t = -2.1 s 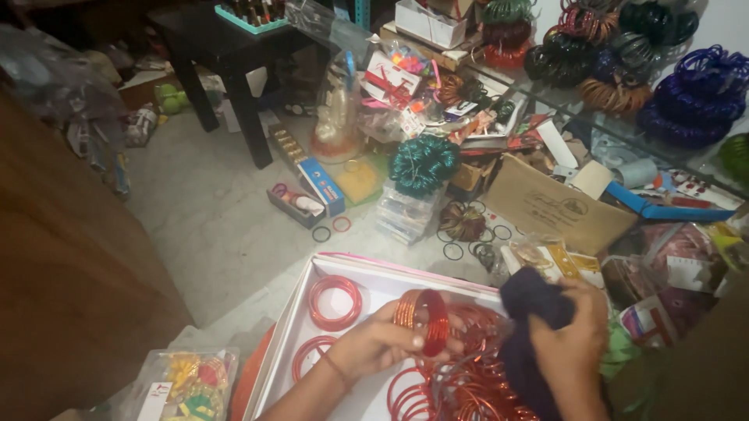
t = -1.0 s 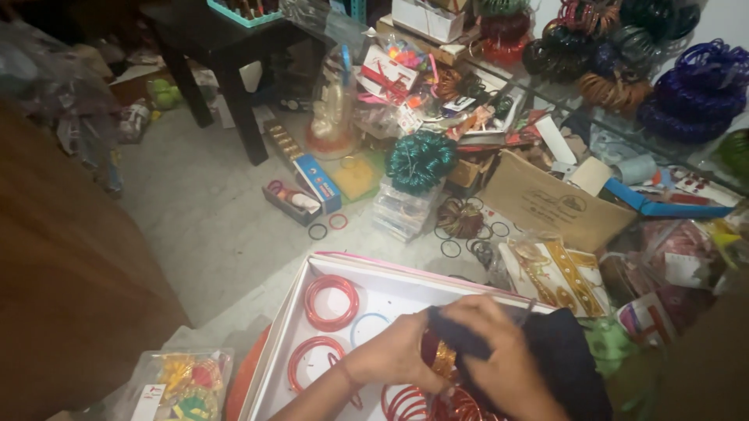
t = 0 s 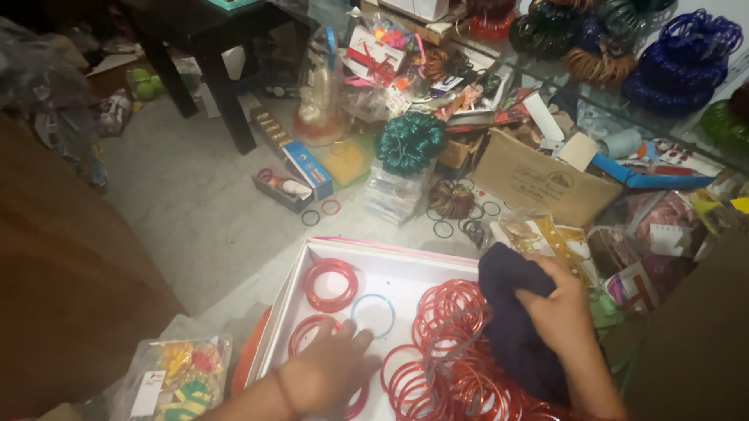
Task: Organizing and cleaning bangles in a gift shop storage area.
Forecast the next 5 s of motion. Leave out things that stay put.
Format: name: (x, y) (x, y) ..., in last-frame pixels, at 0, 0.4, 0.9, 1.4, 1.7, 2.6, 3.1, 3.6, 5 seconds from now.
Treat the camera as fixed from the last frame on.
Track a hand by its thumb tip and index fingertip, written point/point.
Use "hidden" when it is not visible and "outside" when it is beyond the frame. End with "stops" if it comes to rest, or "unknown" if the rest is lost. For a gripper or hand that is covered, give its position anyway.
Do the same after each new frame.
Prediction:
dark navy cloth: (518, 318) (534, 321) (533, 313) (530, 324) (527, 315) (523, 317) (505, 306) (522, 319) (523, 324)
small bunch of red-gold bangles: (349, 395) (351, 363) stops
small bunch of red-gold bangles: hidden (418, 401) (455, 363) (429, 338) (445, 312) (416, 250) (427, 267) (419, 282) (412, 294)
left hand: (349, 402)/(370, 367) (404, 412)/(406, 382) (429, 386)/(424, 377) (438, 324)/(445, 320) (438, 333)/(439, 331) (408, 275)/(415, 272) (422, 297)/(422, 292) (427, 321)/(426, 289) (424, 286)/(430, 296)
right hand: (519, 292)/(525, 262) (537, 289)/(546, 262) (530, 278)/(540, 257) (432, 336)/(430, 294) (458, 290)/(475, 268) (472, 291)/(486, 279) (499, 274)/(515, 265) (432, 338)/(442, 273) (453, 316)/(437, 287)

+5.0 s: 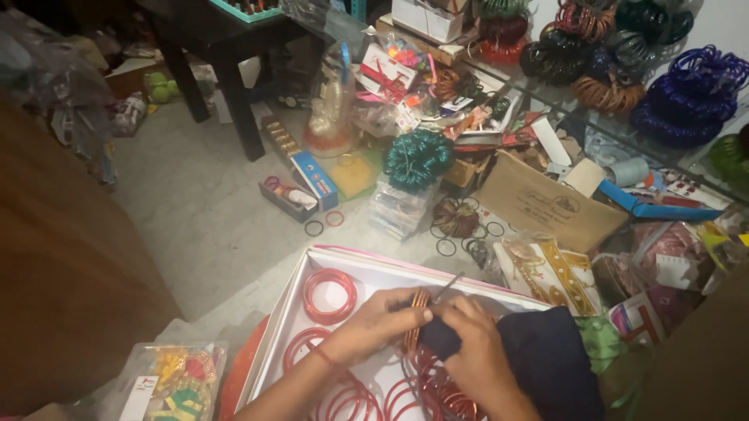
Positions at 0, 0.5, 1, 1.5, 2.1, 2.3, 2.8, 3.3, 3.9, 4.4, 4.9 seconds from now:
dark navy cloth: (527, 354) (529, 342) (550, 372) (516, 365) (510, 361) (523, 365) (520, 363) (524, 359) (535, 362) (524, 360) (508, 366)
small bunch of red-gold bangles: (417, 320) (386, 339) (315, 367) (308, 368) stops
small bunch of red-gold bangles: hidden hidden hidden outside (438, 361) (428, 381) (445, 375) (422, 317) (406, 295) (403, 315) (412, 335)
grey tie string: (431, 339) (431, 339) (431, 339) (431, 339) (431, 339) (431, 339) (431, 339) (431, 339) (508, 370) (422, 389) (422, 389)
left hand: (426, 310)/(431, 320) (399, 318)/(413, 329) (325, 380)/(342, 352) outside (432, 387)/(428, 387) (434, 388)/(440, 383) (435, 385)/(437, 390) (411, 342)/(420, 345) (395, 318)/(403, 320) (407, 343)/(410, 339) (407, 366)/(421, 299)
right hand: (455, 342)/(439, 311) (524, 328)/(532, 294) (585, 375)/(562, 324) (530, 406)/(512, 342) (529, 336)/(507, 311) (452, 370)/(442, 336) (475, 333)/(476, 317) (464, 335)/(485, 322) (526, 317)/(582, 306) (444, 323)/(448, 318) (423, 366)/(428, 321)

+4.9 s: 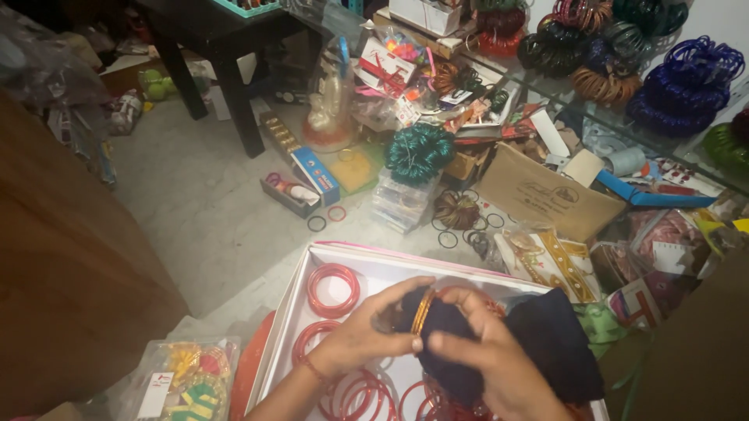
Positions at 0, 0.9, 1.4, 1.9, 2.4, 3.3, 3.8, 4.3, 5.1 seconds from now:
dark navy cloth: (515, 341) (530, 344) (526, 341) (532, 340) (621, 295) (544, 344) (539, 343) (528, 317) (646, 322)
small bunch of red-gold bangles: (423, 315) (414, 322) (433, 325) (428, 325) (338, 288) stops
small bunch of red-gold bangles: hidden hidden hidden hidden hidden (455, 382) (467, 358) (442, 302) (430, 295)
grey tie string: (442, 354) (442, 354) (442, 354) (442, 354) (442, 354) (442, 354) (442, 354) (442, 354) (519, 375)
left hand: (418, 344)/(429, 282) (412, 315)/(427, 294) (435, 358)/(442, 302) (428, 336)/(442, 312) (338, 310)/(349, 268) (444, 409)/(440, 401) (456, 386)/(461, 390) (432, 329)/(440, 327) (422, 316)/(429, 314)
right hand: (433, 344)/(436, 302) (434, 342)/(430, 303) (434, 327)/(440, 296) (450, 330)/(450, 293) (570, 297)/(588, 267) (546, 338)/(554, 305) (478, 336)/(488, 314) (489, 329)/(505, 302) (609, 302)/(660, 299)

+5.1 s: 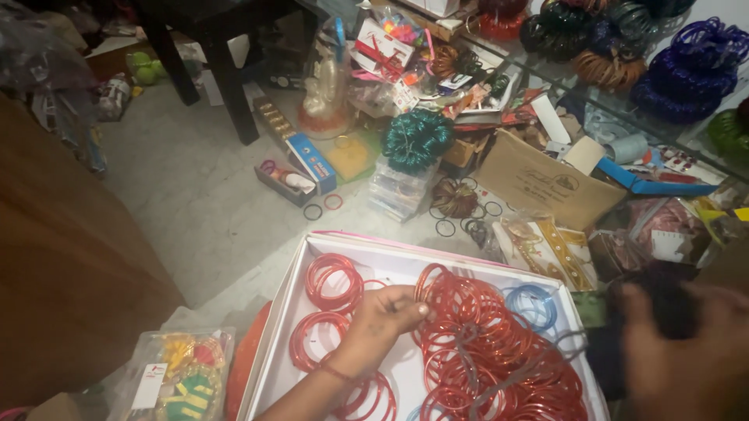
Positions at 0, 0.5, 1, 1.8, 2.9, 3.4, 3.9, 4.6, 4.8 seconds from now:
dark navy cloth: (650, 318) (501, 328) (521, 360) (521, 354) (530, 346) (529, 366) (514, 331) (506, 350) (526, 361)
small bunch of red-gold bangles: (431, 290) (414, 310) (429, 320) (431, 321) (420, 328) (435, 342) (429, 324) (416, 324) (413, 329)
grey tie string: (521, 372) (529, 335) (541, 282) stops
left hand: (423, 310)/(430, 309) (425, 336)/(428, 328) (425, 345)/(432, 297) (437, 354)/(446, 300) (422, 312)/(433, 321) (429, 381)/(450, 313) (423, 331)/(438, 305) (411, 301)/(426, 318) (415, 301)/(434, 322)
right hand: (613, 298)/(664, 295) (498, 293)/(495, 283) (443, 349)/(437, 318) (439, 330)/(448, 303) (445, 345)/(430, 316) (461, 366)/(445, 343) (522, 293)/(509, 277) (482, 308)/(473, 300) (431, 332)/(427, 321)

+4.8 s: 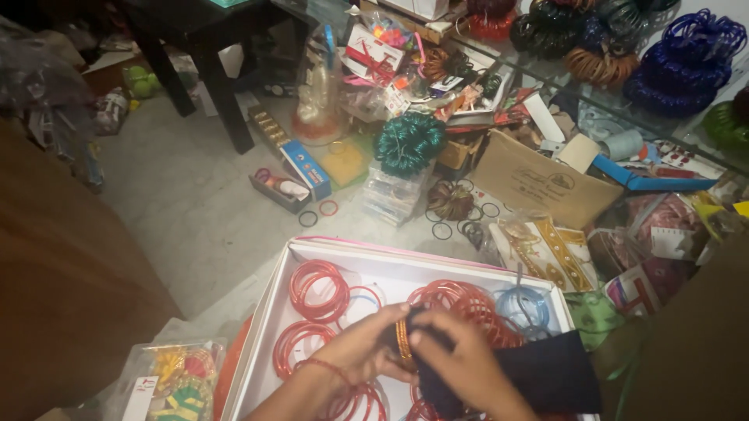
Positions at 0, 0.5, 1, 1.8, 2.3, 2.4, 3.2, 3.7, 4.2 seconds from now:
dark navy cloth: (521, 372) (497, 359) (521, 366) (506, 363) (510, 364) (515, 366) (515, 364) (537, 361) (544, 354)
small bunch of red-gold bangles: (405, 340) (418, 359) (409, 353) (338, 274) (362, 290) (364, 289) (349, 302) (345, 310) (310, 335)
left hand: (406, 312)/(428, 332) (423, 360)/(431, 344) (422, 390)/(437, 345) (360, 298)/(334, 240) (375, 317)/(370, 257) (372, 316)/(374, 261) (346, 303)/(351, 266) (345, 329)/(350, 297) outside
right hand: (423, 343)/(419, 331) (448, 345)/(439, 323) (444, 376)/(435, 357) (457, 319)/(456, 304) (486, 308)/(476, 295) (491, 307)/(481, 295) (494, 311)/(484, 298) (531, 305)/(522, 293) (549, 298)/(543, 286)

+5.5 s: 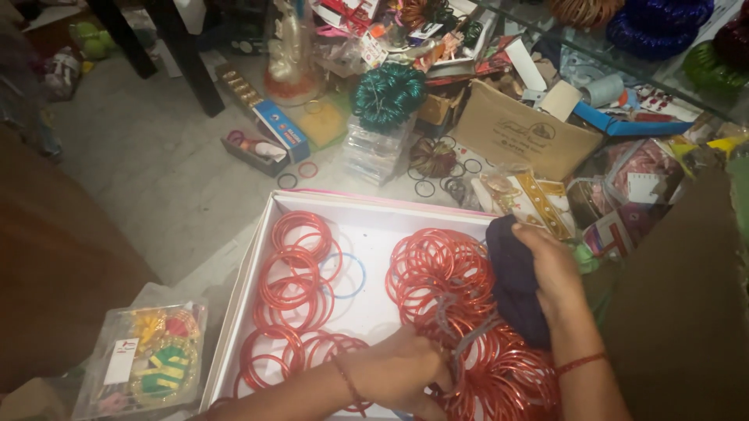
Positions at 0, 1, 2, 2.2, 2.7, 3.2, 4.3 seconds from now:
dark navy cloth: (515, 281) (538, 274) (537, 314) (548, 270) (507, 297) (511, 283) (514, 282)
thin bunch of red-gold bangles: (445, 384) (440, 289) (394, 217) (380, 213) (415, 271) (426, 305) hidden
grey tie string: (474, 334) (474, 334) (444, 326) (492, 313) (453, 317) stops
left hand: (438, 415)/(437, 399) (418, 282)/(429, 296) (388, 241)/(398, 238) (380, 235)/(390, 234) (417, 298)/(409, 299) (422, 328)/(434, 272) (429, 369)/(465, 336)
right hand: (521, 230)/(512, 224) (560, 221)/(551, 214) (438, 260)/(466, 250) (528, 240)/(558, 237) (454, 275)/(462, 243) (521, 238)/(523, 221) (508, 236)/(514, 221)

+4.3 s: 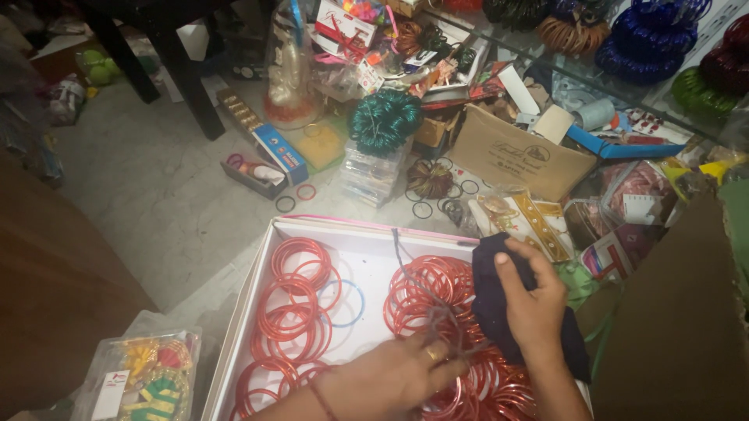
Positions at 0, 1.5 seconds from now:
dark navy cloth: (509, 304) (534, 316)
grey tie string: (435, 306) (429, 265)
left hand: (425, 395)/(460, 361) (343, 239)/(352, 232)
right hand: (501, 258)/(507, 243) (519, 301)/(546, 281)

